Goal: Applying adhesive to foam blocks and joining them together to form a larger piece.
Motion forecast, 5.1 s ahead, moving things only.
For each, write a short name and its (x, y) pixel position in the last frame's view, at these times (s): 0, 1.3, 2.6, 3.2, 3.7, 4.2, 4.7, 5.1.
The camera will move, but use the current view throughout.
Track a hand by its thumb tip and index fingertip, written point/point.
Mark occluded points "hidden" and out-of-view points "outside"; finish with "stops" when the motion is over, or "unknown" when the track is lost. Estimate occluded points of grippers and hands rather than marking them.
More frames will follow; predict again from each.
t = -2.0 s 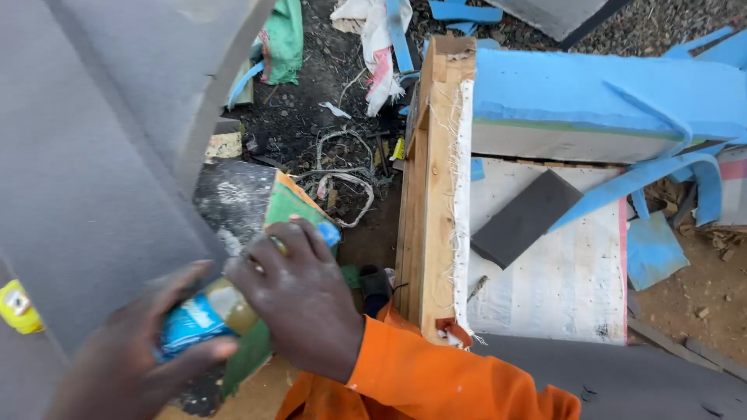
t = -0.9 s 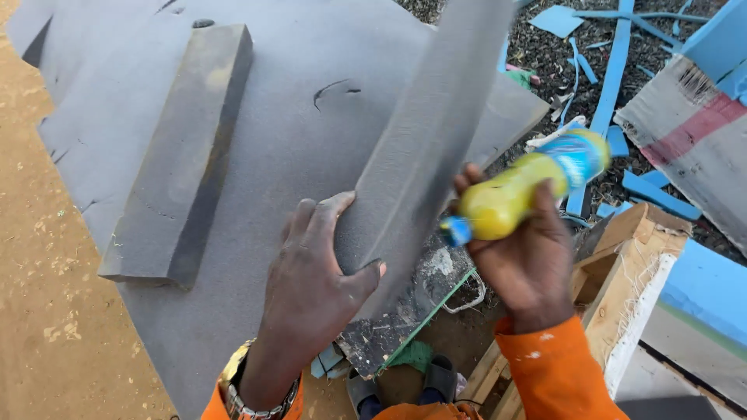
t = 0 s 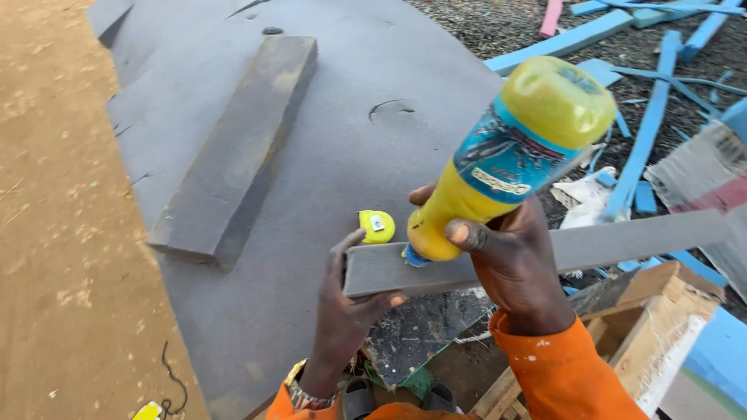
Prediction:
plastic bottle of yellow glue with blue label: (514, 161) (607, 155) (639, 151) (634, 150) (666, 141) (678, 141) (665, 153) (720, 154)
long grey foam slab with torn corner: (554, 249) (597, 238) (505, 252) (498, 251) (475, 239) (480, 240) (477, 251) (476, 256)
left hand: (403, 294)/(363, 232) (437, 280)/(395, 234) (402, 295)/(358, 251) (380, 300)/(345, 257) (358, 266)/(323, 226) (363, 280)/(333, 237) (370, 292)/(336, 251) (373, 299)/(343, 252)
right hand: (448, 226)/(442, 180) (506, 234)/(502, 159) (547, 207)/(559, 162) (562, 190)/(587, 150) (594, 173)/(624, 141) (605, 168)/(645, 143) (593, 178)/(636, 150) (635, 177)/(675, 151)

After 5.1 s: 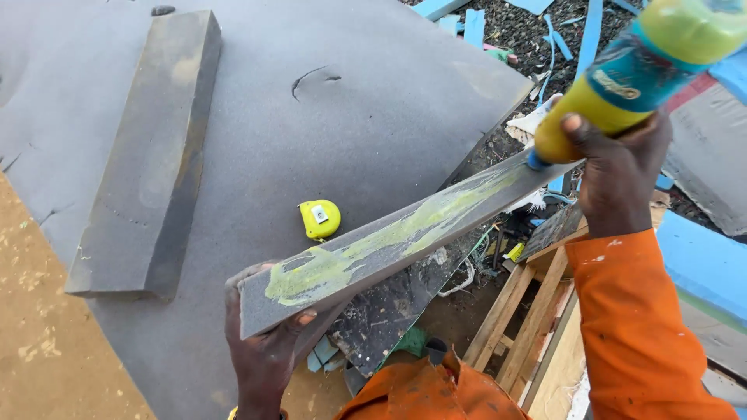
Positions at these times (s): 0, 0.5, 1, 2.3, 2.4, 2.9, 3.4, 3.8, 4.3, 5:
plastic bottle of yellow glue with blue label: (636, 76) (673, 73) (707, 86) outside (723, 73) (745, 83) (693, 102) (653, 124) (481, 147) (404, 165)
long grey foam slab with torn corner: (414, 233) (420, 234) (434, 235) (420, 240) (420, 237) (436, 231) (436, 223) (443, 213) (453, 216) (497, 195)
left hand: (312, 308)/(270, 263) (313, 318)/(273, 275) (322, 326)/(280, 287) (264, 288)/(285, 287) (265, 284)/(287, 283) (318, 320)/(282, 278) (316, 314)/(279, 274) (328, 312)/(282, 267) (336, 298)/(289, 250) (340, 270)/(290, 225)
right hand: (556, 117)/(592, 80) (599, 108)/(637, 70) (639, 114)/(678, 86) (685, 89)/(715, 60) (676, 96)/(698, 69) (690, 100)/(715, 77) (635, 135)/(647, 101) (606, 152)/(607, 113) (413, 223)/(397, 174) (336, 273)/(323, 204)

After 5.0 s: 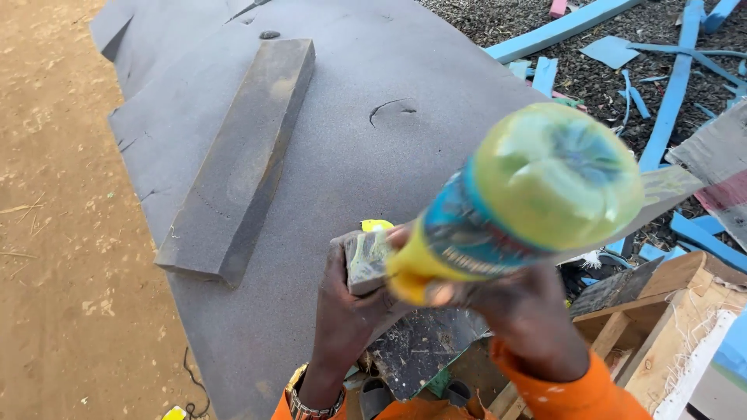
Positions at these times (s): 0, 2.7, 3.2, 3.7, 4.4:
plastic bottle of yellow glue with blue label: (508, 210) outside outside outside (686, 252)
long grey foam slab with torn corner: (572, 249) hidden hidden hidden (475, 230)
shorter rectangular dark grey foam slab: hidden outside outside outside (534, 172)
right hand: (435, 294)/(421, 230) outside outside outside (705, 299)/(638, 250)

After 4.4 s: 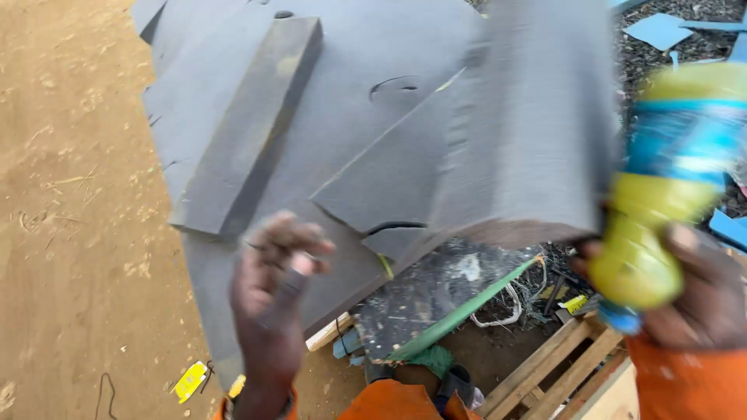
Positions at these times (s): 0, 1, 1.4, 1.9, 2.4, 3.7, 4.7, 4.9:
plastic bottle of yellow glue with blue label: (663, 192) (447, 88) (449, 114) (463, 119) (459, 127) (408, 95) (414, 96) (421, 95)
shorter rectangular dark grey foam slab: (531, 123) (200, 290) (245, 297) (284, 290) (291, 281) (319, 321) (319, 300) (318, 301)
left hand: (310, 257)/(295, 222) (274, 325)/(257, 325) (325, 315)/(305, 319) (340, 311)/(326, 311) (339, 311)/(362, 341) (335, 284)/(313, 249) (333, 276)/(313, 240) (333, 278)/(314, 241)
right hand: (669, 235)/(620, 196) (441, 108)/(423, 115) (445, 129)/(426, 131) (460, 121)/(437, 132) (455, 128)/(440, 131) (353, 178)/(356, 120) (364, 174)/(368, 132) (369, 169)/(373, 128)

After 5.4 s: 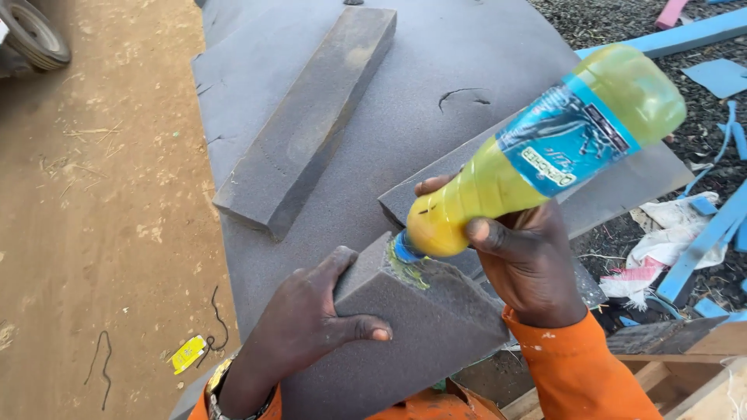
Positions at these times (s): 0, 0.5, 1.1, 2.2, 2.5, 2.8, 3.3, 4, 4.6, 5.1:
plastic bottle of yellow glue with blue label: (543, 157) (575, 175) (599, 197) (620, 195) (617, 198) (619, 193) (626, 209) (603, 204) (599, 254) (593, 263)
shorter rectangular dark grey foam slab: (371, 348) (376, 348) (374, 342) (377, 338) (366, 334) (357, 332) (362, 334) (353, 337) (275, 225) (326, 191)
left hand: (390, 335)/(355, 275) (394, 332)/(357, 278) (397, 315)/(350, 276) (396, 312)/(350, 272) (373, 309)/(351, 256) (365, 303)/(341, 249) (369, 303)/(345, 254) (347, 298)/(330, 249) (255, 100)/(258, 137) (349, 81)/(333, 94)
right hand: (474, 226)/(471, 172) (496, 246)/(490, 187) (516, 271)/(512, 203) (538, 248)/(545, 195) (553, 247)/(557, 195) (560, 243)/(555, 202) (556, 268)/(546, 216) (536, 247)/(553, 199) (609, 253)/(576, 232) (607, 269)/(586, 247)

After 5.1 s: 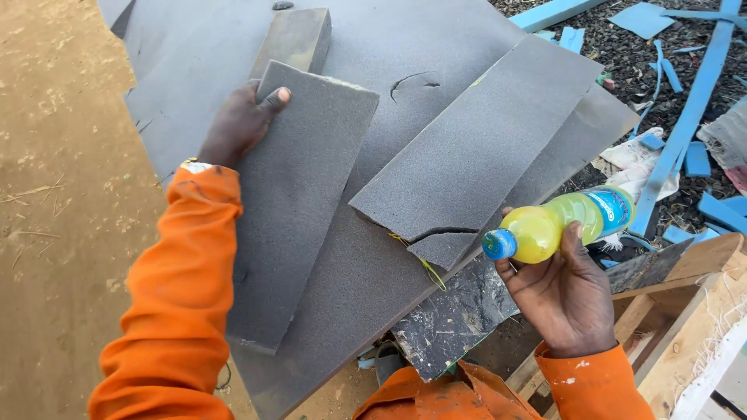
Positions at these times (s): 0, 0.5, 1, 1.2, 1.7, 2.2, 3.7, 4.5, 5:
plastic bottle of yellow glue with blue label: (560, 222) (565, 223) (588, 206) (596, 205) (533, 196) (546, 191) (550, 204) (534, 200) (606, 214)
shorter rectangular dark grey foam slab: (292, 204) (276, 221) stops
left hand: (289, 89)/(276, 105) (401, 245)/(394, 247) (434, 244)/(458, 254) (453, 257)/(443, 248) (472, 284)/(448, 250) (464, 282)/(442, 251) (453, 284)/(439, 254) (462, 285)/(442, 263) (447, 257)/(445, 269)
right hand: (573, 225)/(550, 207) (573, 224)/(550, 204) (552, 227)/(555, 187) (556, 230)/(564, 186) (492, 247)/(494, 201) (488, 234)/(497, 197) (489, 245)/(496, 209) (490, 246)/(492, 201) (556, 234)/(570, 195)

